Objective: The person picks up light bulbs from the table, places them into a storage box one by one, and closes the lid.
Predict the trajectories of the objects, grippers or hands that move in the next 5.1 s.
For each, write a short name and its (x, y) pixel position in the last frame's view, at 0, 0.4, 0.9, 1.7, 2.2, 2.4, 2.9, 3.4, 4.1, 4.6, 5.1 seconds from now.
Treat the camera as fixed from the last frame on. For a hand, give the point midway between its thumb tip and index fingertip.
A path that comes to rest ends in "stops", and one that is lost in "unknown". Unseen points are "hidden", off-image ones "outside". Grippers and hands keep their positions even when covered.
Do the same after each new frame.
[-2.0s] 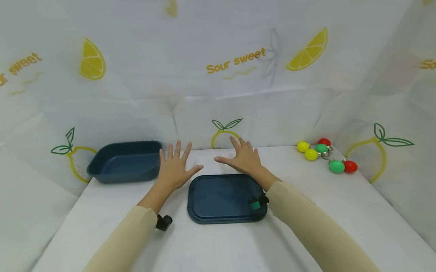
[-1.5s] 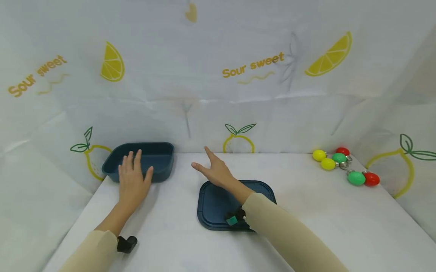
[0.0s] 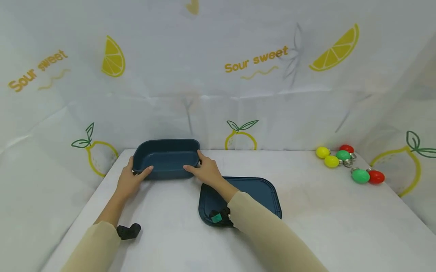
dark blue storage box: (167, 159) (187, 157) (210, 156) (239, 156) stops
left hand: (144, 163) (166, 160) (190, 157) (218, 162) (215, 165) (215, 164) (215, 156) (218, 152) unknown
right hand: (196, 158) (218, 157) (241, 156) (273, 160) (272, 165) (272, 165) (274, 162) (277, 159) (308, 149) (349, 154) (363, 160)

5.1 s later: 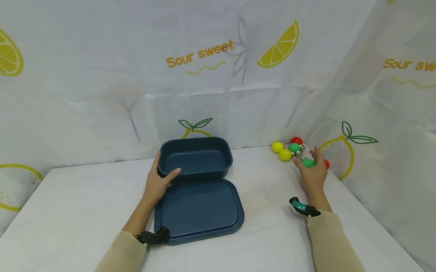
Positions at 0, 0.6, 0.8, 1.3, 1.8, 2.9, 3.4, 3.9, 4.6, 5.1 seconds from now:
green light bulb: (308, 162) (304, 162) (304, 162) (306, 161) (298, 149) (240, 121) (224, 124) (223, 133) (217, 142) (215, 145)
right hand: (311, 152) (307, 158) (308, 159) (309, 155) (303, 144) (245, 117) (230, 122) (227, 132) (223, 141) (221, 145)

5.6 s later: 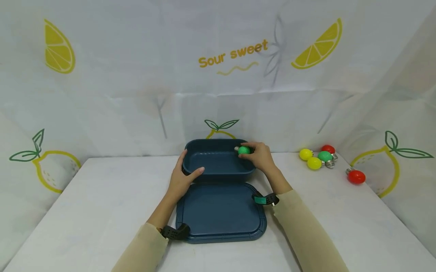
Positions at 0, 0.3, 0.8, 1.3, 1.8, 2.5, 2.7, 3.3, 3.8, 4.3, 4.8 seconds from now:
green light bulb: (243, 151) (245, 152) (245, 152) (243, 158) (233, 167) stops
right hand: (246, 150) (246, 150) (246, 151) (246, 151) (249, 146) (281, 148) (291, 149) (312, 156) (315, 158) (316, 160) (309, 163)

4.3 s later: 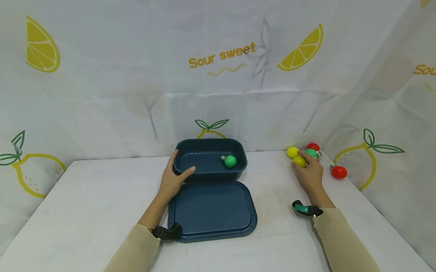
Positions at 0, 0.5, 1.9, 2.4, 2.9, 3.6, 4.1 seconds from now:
yellow light bulb: (300, 161) (294, 162) (283, 159) (258, 147) (242, 139) (241, 144) (237, 149)
right hand: (302, 157) (296, 160) (285, 155) (259, 145) (245, 137) (242, 141) (239, 145)

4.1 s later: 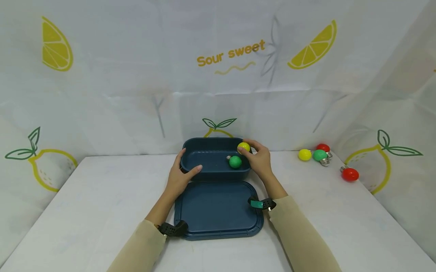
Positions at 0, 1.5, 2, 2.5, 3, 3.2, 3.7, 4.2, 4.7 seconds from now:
yellow light bulb: (244, 148) (242, 152) (236, 159) (240, 158) stops
yellow light bulb: (305, 155) (305, 155) (305, 155) (305, 155) (305, 155) (305, 155) (301, 154) (296, 154) (290, 155)
right hand: (246, 145) (245, 150) (245, 149) (254, 145) (284, 146) (289, 147) (301, 146) (300, 148) (294, 151)

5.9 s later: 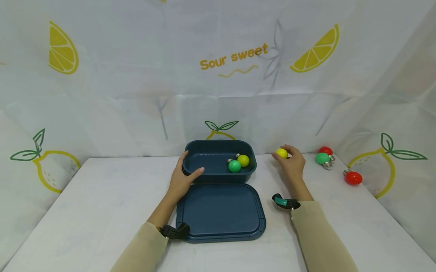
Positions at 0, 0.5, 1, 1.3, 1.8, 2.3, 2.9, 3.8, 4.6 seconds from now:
yellow light bulb: (281, 153) (271, 150) (263, 148) (258, 148) (260, 145) (257, 148) (253, 154) (248, 156) (241, 162)
right hand: (283, 150) (271, 148) (263, 147) (259, 147) (261, 144) (260, 146) (255, 152) (251, 156) (243, 163)

